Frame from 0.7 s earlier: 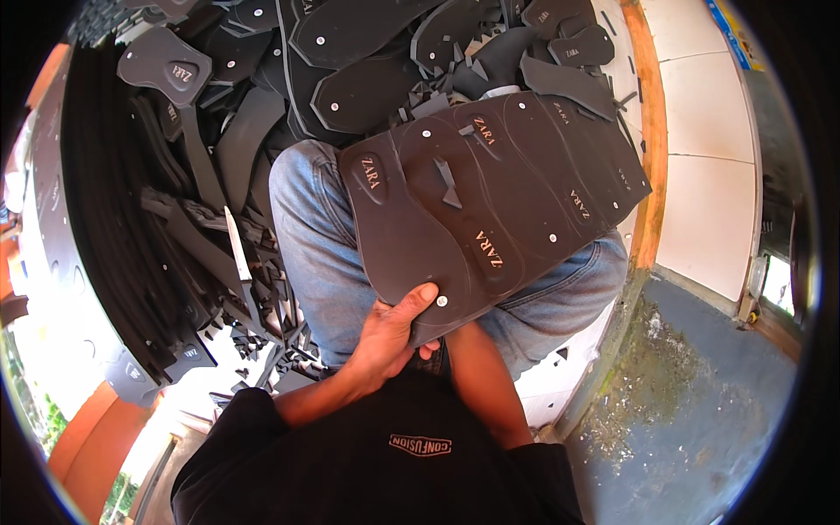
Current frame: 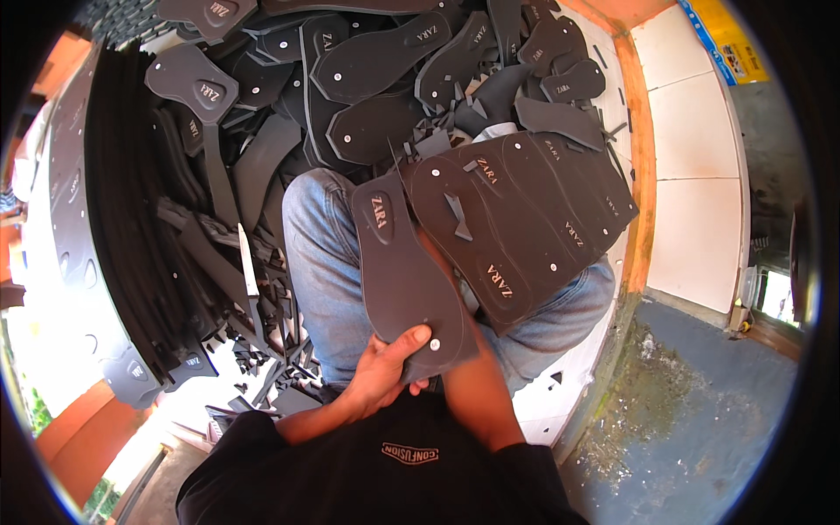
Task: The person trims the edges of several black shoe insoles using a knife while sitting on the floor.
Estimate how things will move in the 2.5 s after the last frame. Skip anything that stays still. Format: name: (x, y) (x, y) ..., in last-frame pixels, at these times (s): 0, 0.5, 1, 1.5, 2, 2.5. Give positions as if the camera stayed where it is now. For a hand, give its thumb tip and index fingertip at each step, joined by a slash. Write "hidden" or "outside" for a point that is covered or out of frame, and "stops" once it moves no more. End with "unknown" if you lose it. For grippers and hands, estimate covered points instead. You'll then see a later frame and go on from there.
black ZARA insole: (404, 282) (397, 304) (401, 312) (440, 346) (458, 348) (467, 237)
knife with dark handle: hidden (555, 217) (499, 336) (490, 335) (546, 239) (591, 272)
left hand: (432, 335)/(434, 335) (334, 348)/(356, 327) (387, 232)/(386, 227) (460, 287)/(453, 286) (481, 283)/(478, 290) (496, 265)/(501, 275)
right hand: (430, 221)/(416, 221) (503, 227)/(489, 229) (497, 344)/(504, 365) (487, 342)/(499, 354) (516, 275)/(512, 292) (539, 281)/(531, 296)

